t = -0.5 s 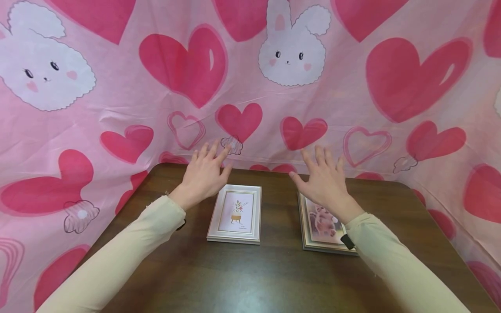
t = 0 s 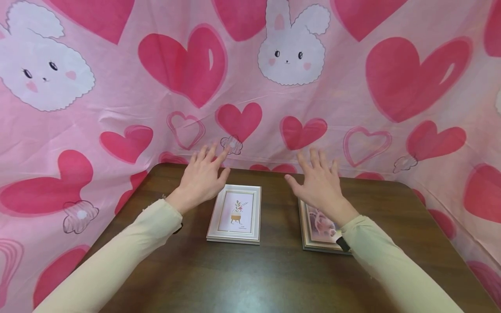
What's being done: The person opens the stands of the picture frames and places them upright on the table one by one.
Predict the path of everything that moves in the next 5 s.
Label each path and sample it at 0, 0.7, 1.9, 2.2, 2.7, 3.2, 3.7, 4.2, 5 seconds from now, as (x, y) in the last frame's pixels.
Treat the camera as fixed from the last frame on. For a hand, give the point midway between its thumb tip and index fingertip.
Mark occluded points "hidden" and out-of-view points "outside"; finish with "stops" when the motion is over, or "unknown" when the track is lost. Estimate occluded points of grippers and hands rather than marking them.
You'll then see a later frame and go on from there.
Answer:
left hand: (228, 159) (225, 164) (222, 170) (222, 171) (220, 176) (219, 186) (218, 193) (219, 202) (220, 208)
right hand: (293, 164) (288, 171) (277, 179) (275, 182) (275, 188) (268, 197) (265, 200) (261, 205) (256, 211)

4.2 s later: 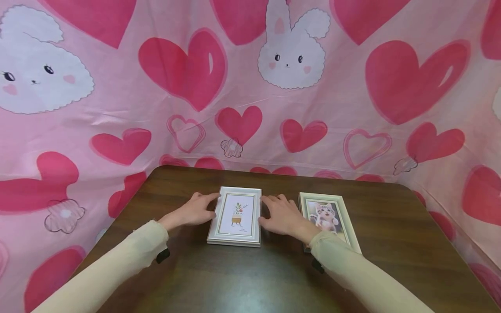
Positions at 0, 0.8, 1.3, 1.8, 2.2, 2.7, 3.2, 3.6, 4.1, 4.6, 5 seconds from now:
left hand: (216, 206) (218, 212) stops

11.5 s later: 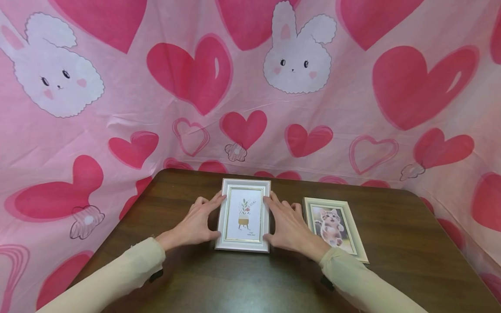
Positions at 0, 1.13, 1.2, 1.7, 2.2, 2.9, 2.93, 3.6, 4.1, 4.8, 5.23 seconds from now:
left hand: (223, 217) (223, 216) (223, 216) (223, 216) (223, 216) (223, 218) (223, 218) (222, 219) (222, 218) (218, 201) (217, 194)

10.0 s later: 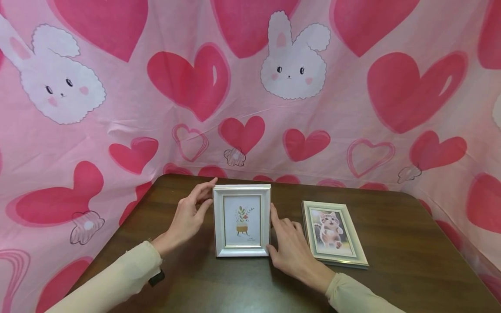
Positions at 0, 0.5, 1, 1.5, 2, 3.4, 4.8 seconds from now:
white picture frame with plant print: (242, 221) (242, 221) (243, 221) (243, 221) (244, 221) (247, 223) (253, 227)
left hand: (214, 194) (215, 195) (215, 197) (214, 198) (215, 199) (218, 207) (231, 217)
right hand: (268, 227) (268, 227) (269, 227) (270, 226) (270, 224) (272, 218) (272, 216)

